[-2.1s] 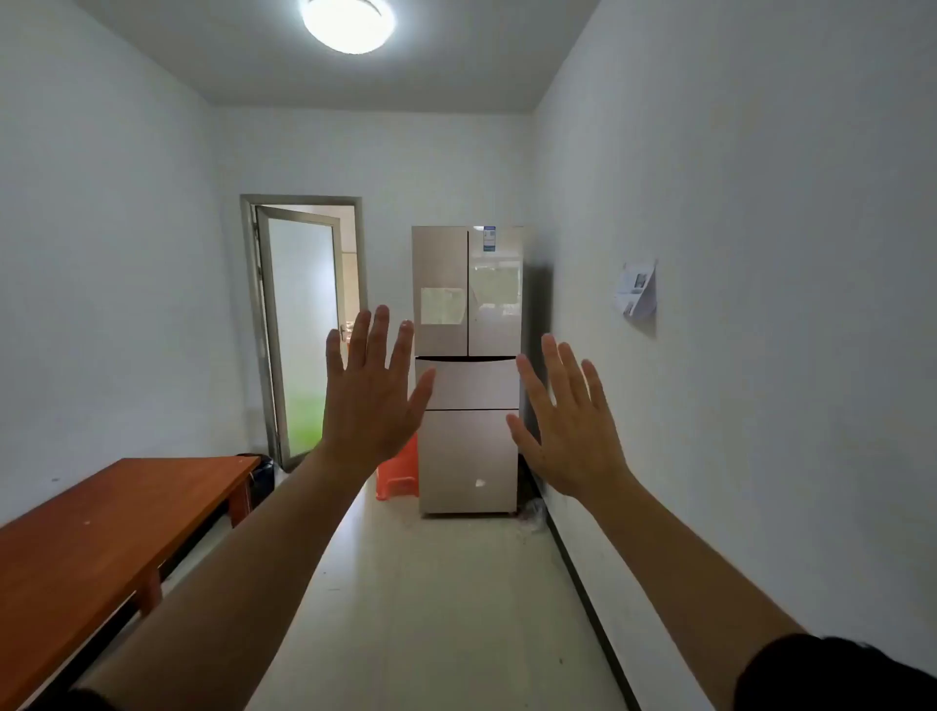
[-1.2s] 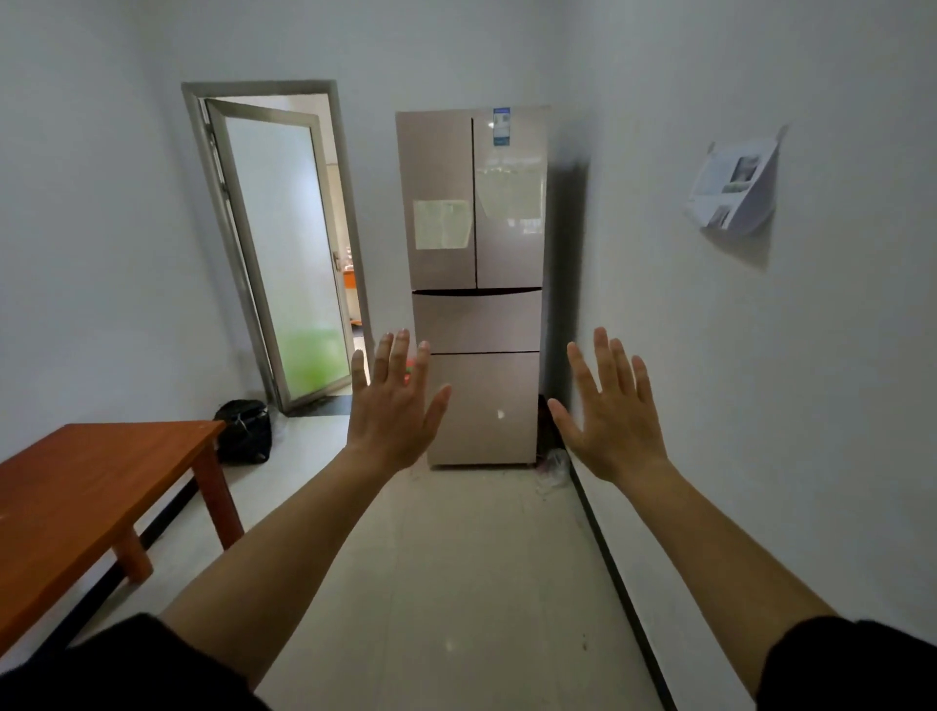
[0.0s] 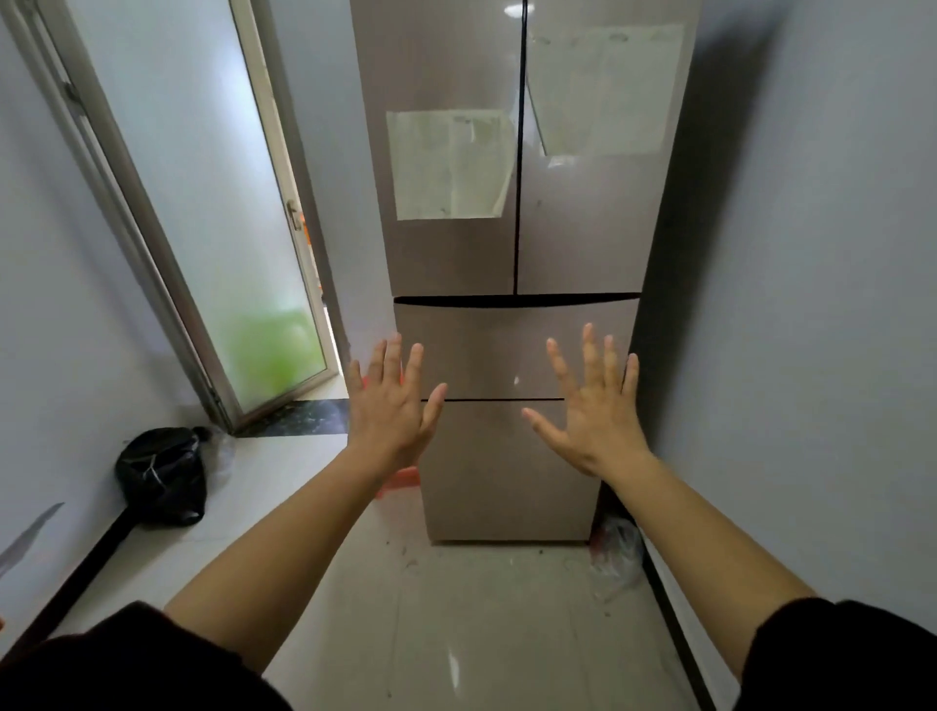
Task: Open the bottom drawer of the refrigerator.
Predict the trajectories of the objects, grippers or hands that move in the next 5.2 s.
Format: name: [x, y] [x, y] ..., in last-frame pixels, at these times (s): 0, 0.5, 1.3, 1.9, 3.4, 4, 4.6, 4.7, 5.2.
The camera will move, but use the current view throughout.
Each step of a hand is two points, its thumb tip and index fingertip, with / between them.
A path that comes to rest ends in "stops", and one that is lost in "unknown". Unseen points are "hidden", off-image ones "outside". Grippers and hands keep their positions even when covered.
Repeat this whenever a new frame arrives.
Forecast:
beige refrigerator compartment door: [512, 350] [512, 350] [512, 350] [538, 369] [712, 457] [682, 406] stops
left hand: [441, 382]/[415, 344] [425, 315]/[396, 295] [412, 306]/[399, 308] [419, 335]/[424, 356] [625, 379]/[629, 355] [494, 362]/[472, 356] [476, 318]/[482, 324] [474, 319]/[484, 325] [474, 337]/[478, 348]
right hand: [528, 407]/[560, 336] [477, 326]/[498, 290] [451, 325]/[467, 310] [476, 349]/[486, 347] [709, 390]/[736, 374] [523, 363]/[537, 354] [519, 323]/[520, 324] [518, 320]/[520, 321] [524, 336]/[522, 340]

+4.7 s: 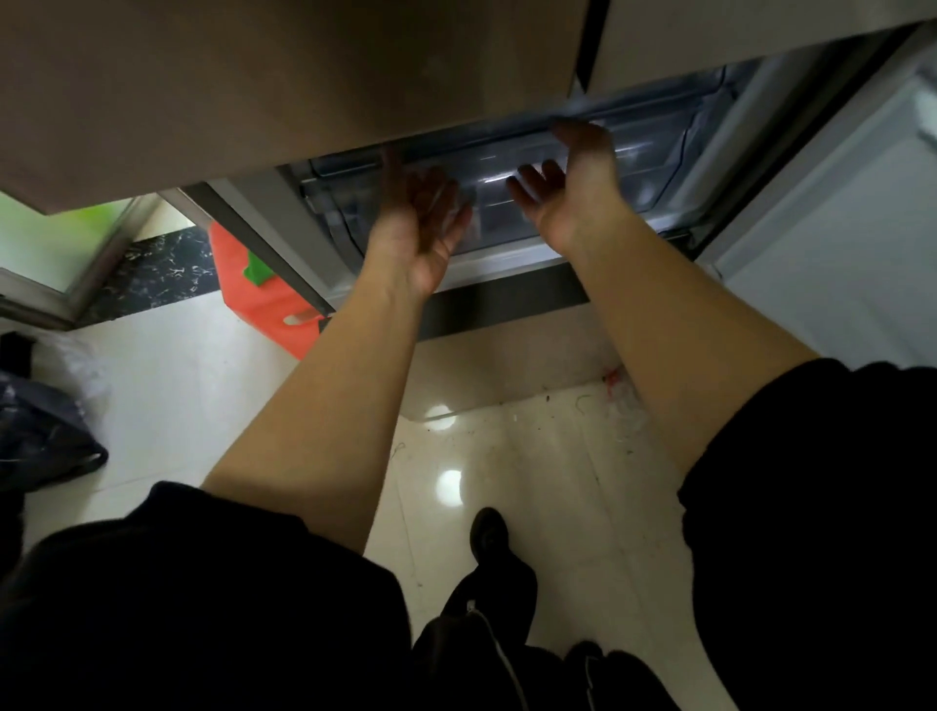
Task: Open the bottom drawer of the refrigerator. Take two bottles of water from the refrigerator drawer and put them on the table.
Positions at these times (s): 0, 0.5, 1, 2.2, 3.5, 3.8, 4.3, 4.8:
clear plastic refrigerator drawer: [505, 191] [531, 216] [567, 287] [544, 295] stops
clear water bottle with white cap: hidden hidden [500, 313] [468, 305] [451, 284] [448, 259] [442, 253] [450, 248]
clear water bottle with white cap: hidden hidden hidden [522, 331] [647, 278] [601, 300] [566, 300] [603, 237]
left hand: [408, 156]/[444, 170] [423, 222]/[438, 233] [463, 370]/[492, 374] [475, 330]/[431, 275] [486, 279]/[423, 229] [489, 258]/[412, 216] [486, 254]/[404, 217] [503, 246]/[419, 203]
right hand: [542, 133]/[547, 134] [569, 195]/[556, 193] [595, 346]/[598, 337] [555, 335]/[519, 282] [668, 291]/[668, 206] [618, 317]/[645, 262] [581, 317]/[601, 263] [643, 287]/[651, 198]

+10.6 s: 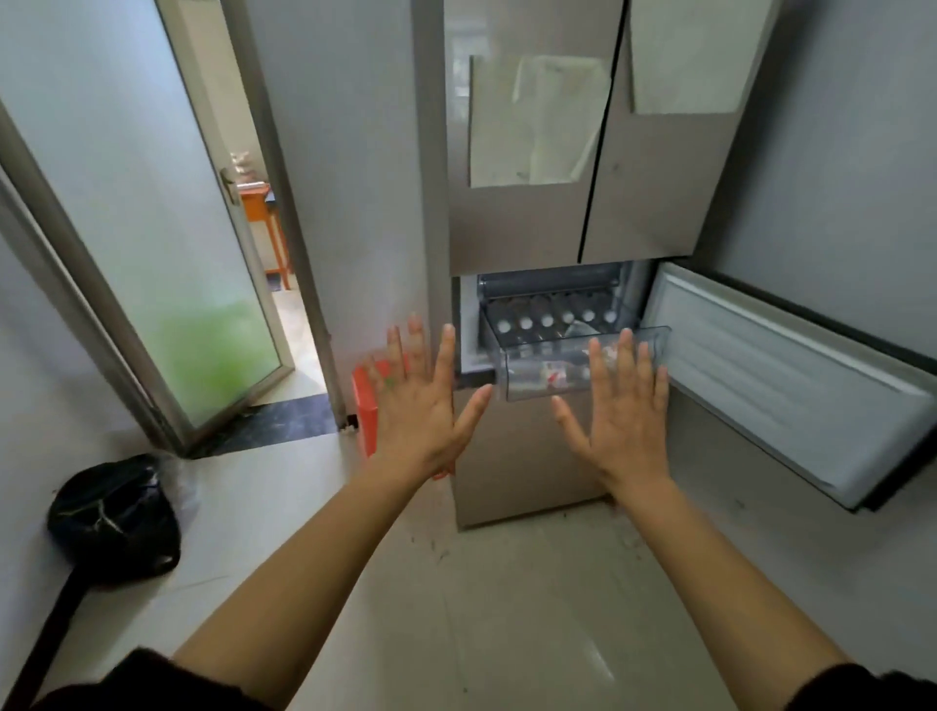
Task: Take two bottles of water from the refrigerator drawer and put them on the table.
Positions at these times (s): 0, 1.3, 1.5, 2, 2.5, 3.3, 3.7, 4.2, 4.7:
clear water bottle with white cap: [545, 378] hidden hidden [558, 379] [553, 340] [540, 321] [530, 296] [473, 309] outside
clear water bottle with white cap: hidden [595, 327] [593, 338] [590, 341] [600, 315] [594, 318] [564, 296] [465, 323] [170, 637]
left hand: [487, 386]/[444, 325] [576, 337]/[555, 335] [577, 352]/[562, 359] [564, 372]/[560, 371] [570, 338]/[558, 331] [553, 325]/[541, 307] [544, 300]/[519, 286] [469, 335]/[430, 310] outside
right hand: [560, 402]/[600, 343] [607, 331]/[607, 320] [608, 347]/[609, 335] [606, 354]/[603, 351] [607, 315]/[605, 309] [586, 329]/[594, 309] [558, 309]/[566, 279] [473, 340]/[462, 288] [186, 692]/[136, 570]

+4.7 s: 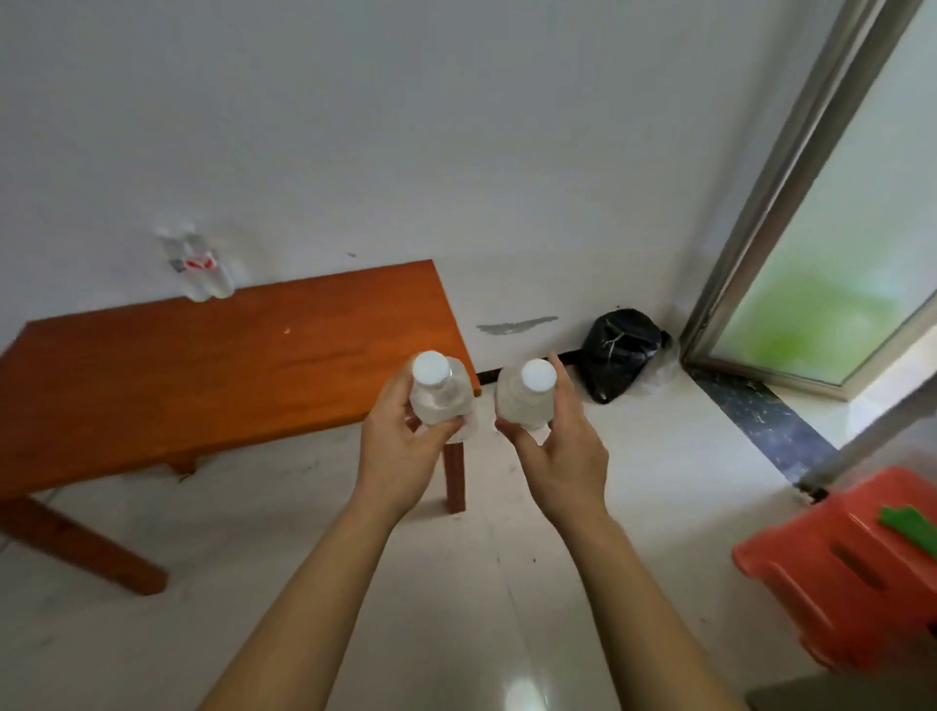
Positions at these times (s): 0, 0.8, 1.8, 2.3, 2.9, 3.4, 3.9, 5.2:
clear water bottle with white cap: [442, 394] [263, 272] [151, 277] [164, 272] stops
clear water bottle with white cap: [527, 396] [322, 252] [223, 253] [223, 247] hidden hidden hidden hidden
left hand: [466, 416]/[433, 356] [272, 263]/[245, 238] [147, 266]/[134, 252] [157, 261]/[146, 243] [208, 162]/[197, 140] [461, 217]/[478, 159] outside outside
right hand: [500, 419]/[554, 352] [308, 257]/[325, 217] [216, 262]/[235, 241] [217, 256]/[236, 229] [263, 178]/[282, 154] [532, 275]/[611, 246] outside outside

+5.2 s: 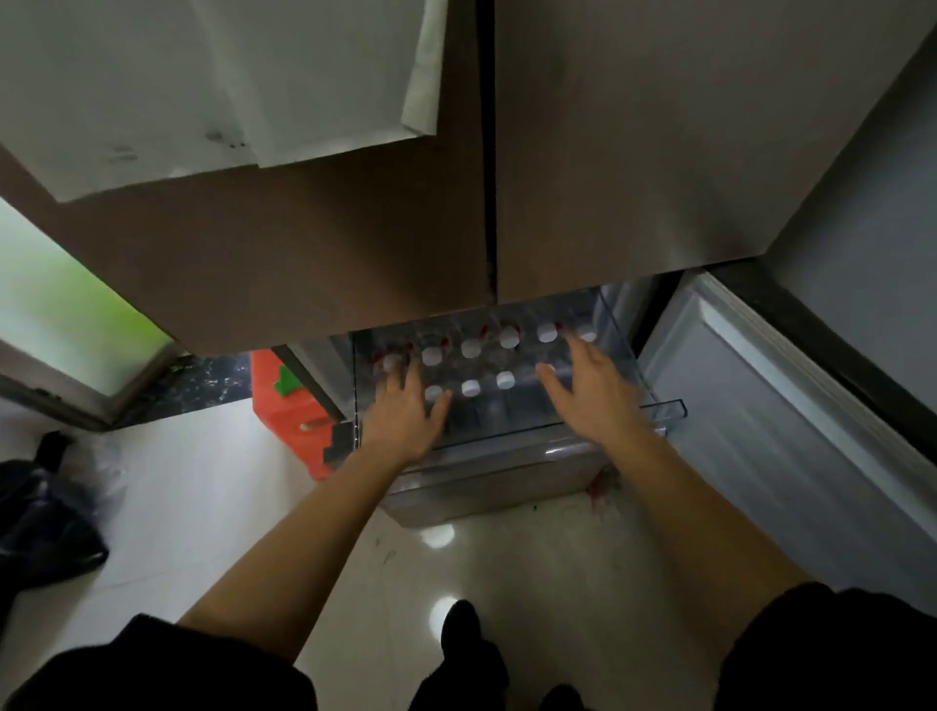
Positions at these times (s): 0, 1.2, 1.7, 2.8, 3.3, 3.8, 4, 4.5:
clear water bottle with white cap: [432, 359] [425, 375] [427, 412] [334, 416] outside hidden hidden hidden
clear water bottle with white cap: [508, 343] [519, 344] [516, 402] [486, 372] [193, 628] outside hidden hidden
left hand: [448, 390]/[416, 355] [448, 396]/[397, 387] [434, 387]/[403, 377] [381, 413]/[294, 378] outside unknown
right hand: [541, 366]/[564, 331] [502, 368]/[543, 345] [518, 368]/[542, 368] [467, 411]/[492, 328] outside/[141, 612] unknown

